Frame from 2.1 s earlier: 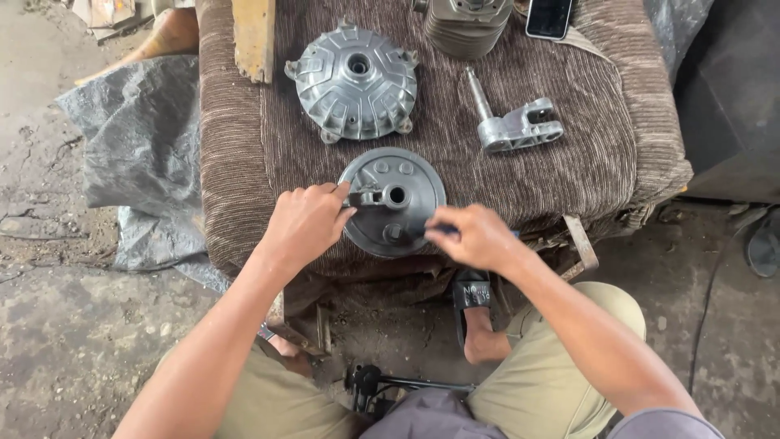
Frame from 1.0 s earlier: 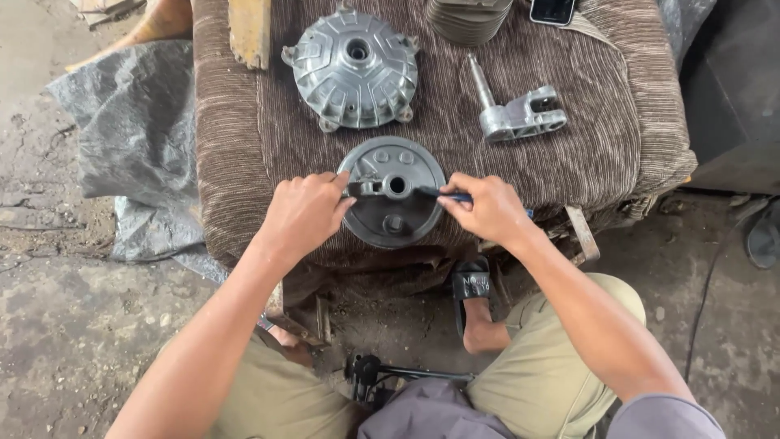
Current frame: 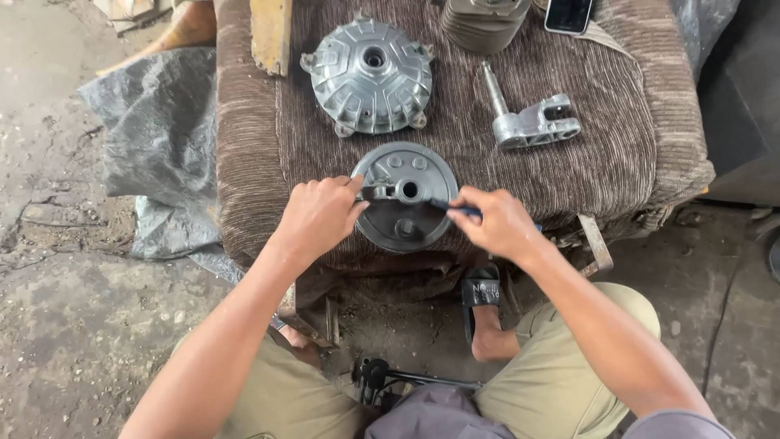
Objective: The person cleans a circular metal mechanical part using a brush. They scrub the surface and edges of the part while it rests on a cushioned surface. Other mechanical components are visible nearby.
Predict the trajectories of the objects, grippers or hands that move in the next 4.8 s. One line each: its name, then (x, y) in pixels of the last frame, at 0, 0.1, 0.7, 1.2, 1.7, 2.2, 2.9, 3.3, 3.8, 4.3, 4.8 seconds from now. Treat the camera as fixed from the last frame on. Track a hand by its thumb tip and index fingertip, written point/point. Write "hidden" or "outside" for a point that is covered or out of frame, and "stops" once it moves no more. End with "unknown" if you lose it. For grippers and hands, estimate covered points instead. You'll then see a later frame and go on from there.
small dark blue brush: (466, 211) (455, 231) (453, 232) (466, 203) (456, 231) (465, 210) (460, 218) (459, 217) (460, 220) (468, 202) (456, 227)
right hand: (453, 216)/(451, 212) (446, 240)/(445, 232) (442, 240)/(443, 235) (458, 205)/(453, 204) (443, 235)/(439, 234) (450, 215)/(449, 215) (449, 225)/(447, 222) (446, 221)/(445, 220) (446, 225)/(443, 226) (458, 211)/(456, 201) (442, 229)/(438, 229)

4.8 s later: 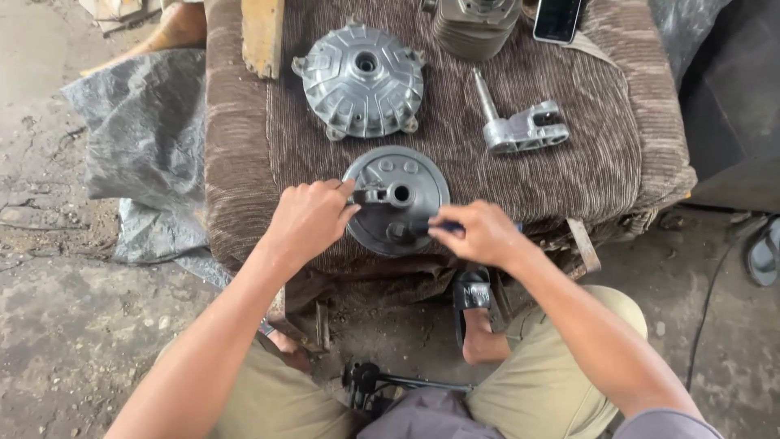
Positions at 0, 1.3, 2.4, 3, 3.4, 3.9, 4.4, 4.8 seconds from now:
small dark blue brush: (450, 227) (458, 198) (449, 217) (454, 209) (460, 196) (457, 205) (453, 222) (462, 192)
right hand: (436, 229)/(432, 229) (449, 205)/(444, 201) (438, 223)/(435, 221) (440, 215)/(438, 216) (447, 203)/(444, 200) (443, 213)/(441, 216) (440, 228)/(436, 227) (445, 204)/(442, 207)

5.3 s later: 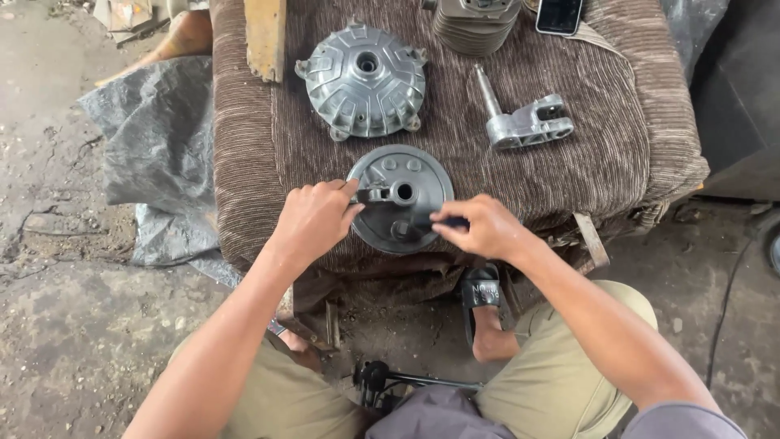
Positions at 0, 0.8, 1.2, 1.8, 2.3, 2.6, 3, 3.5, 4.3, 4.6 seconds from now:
small dark blue brush: (453, 222) (463, 196) (455, 222) (454, 225) (463, 196) (463, 198) (454, 224) (462, 199) (458, 217) (455, 178)
right hand: (440, 226)/(436, 226) (448, 204)/(446, 197) (442, 228)/(437, 226) (441, 232)/(437, 229) (447, 209)/(444, 210) (449, 205)/(446, 203) (440, 227)/(437, 227) (451, 205)/(448, 200) (446, 224)/(443, 215) (441, 182)/(439, 175)

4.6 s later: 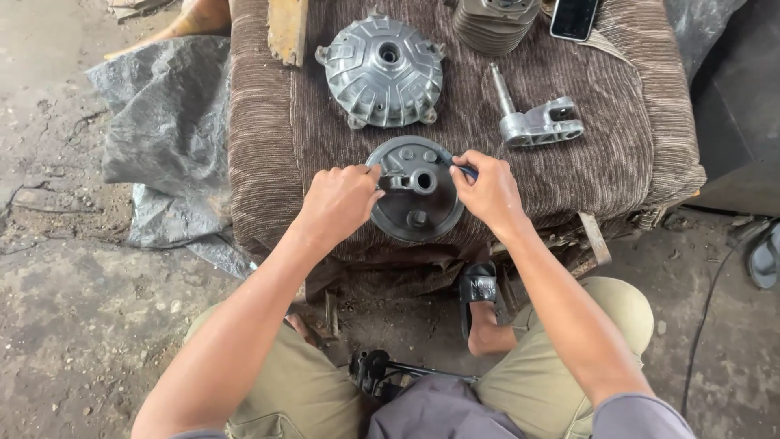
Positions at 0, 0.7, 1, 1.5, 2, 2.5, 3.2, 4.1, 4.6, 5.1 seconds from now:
small dark blue brush: (467, 171) (472, 195) (471, 224) (469, 246) (473, 194) (471, 190) (467, 199) (458, 246) (478, 230) (472, 223)
right hand: (454, 174)/(451, 167) (467, 195)/(463, 193) (463, 223)/(461, 220) (462, 249)/(462, 244) (468, 194)/(464, 187) (466, 194)/(464, 191) (465, 202)/(462, 196) (452, 250)/(449, 246) (467, 231)/(469, 228) (464, 226)/(462, 224)

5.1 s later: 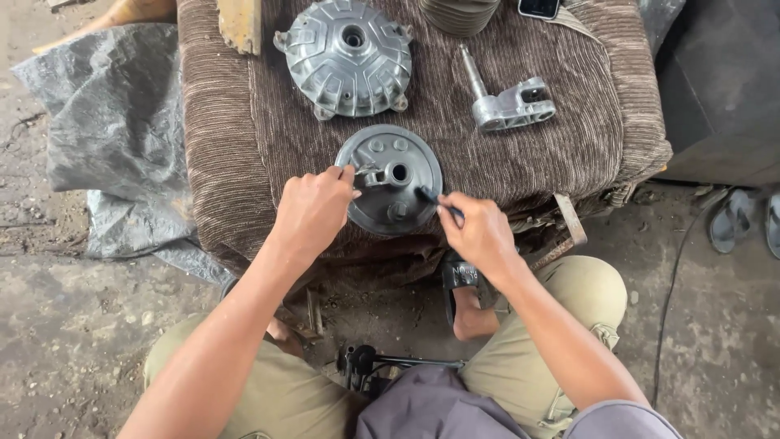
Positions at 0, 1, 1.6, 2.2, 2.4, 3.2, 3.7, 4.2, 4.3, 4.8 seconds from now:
small dark blue brush: (448, 209) (439, 169) (443, 194) (443, 200) (442, 210) (434, 205) (437, 178) (435, 165) (446, 194) (437, 177)
right hand: (441, 212)/(439, 210) (434, 176)/(433, 170) (436, 195)/(434, 190) (439, 200)/(434, 197) (437, 208)/(433, 207) (427, 203)/(420, 202) (432, 177)/(428, 171) (432, 166)/(427, 164) (439, 192)/(435, 190) (431, 175)/(428, 171)

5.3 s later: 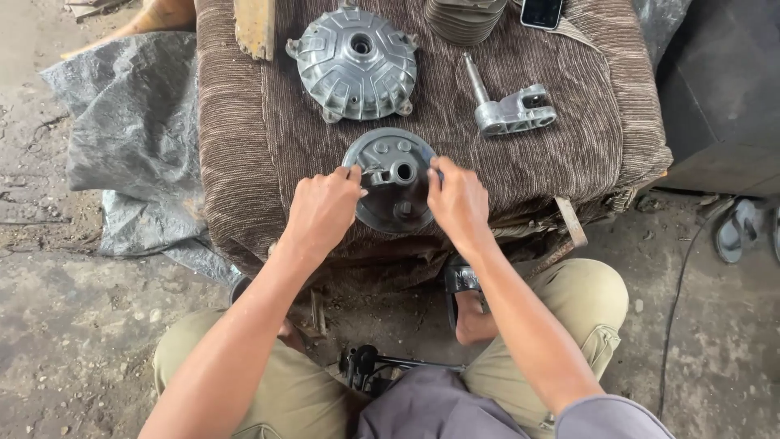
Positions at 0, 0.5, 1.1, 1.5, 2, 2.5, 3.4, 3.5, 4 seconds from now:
small dark blue brush: (438, 174) (442, 204) (442, 211) (440, 210) (454, 182) (448, 206) (445, 207) (455, 182) (443, 204)
right hand: (436, 173)/(430, 168) (437, 200)/(431, 199) (438, 211)/(435, 208) (438, 210)/(434, 210) (446, 183)/(444, 180) (437, 204)/(435, 207) (436, 210)/(432, 213) (446, 186)/(444, 184) (435, 210)/(431, 210)

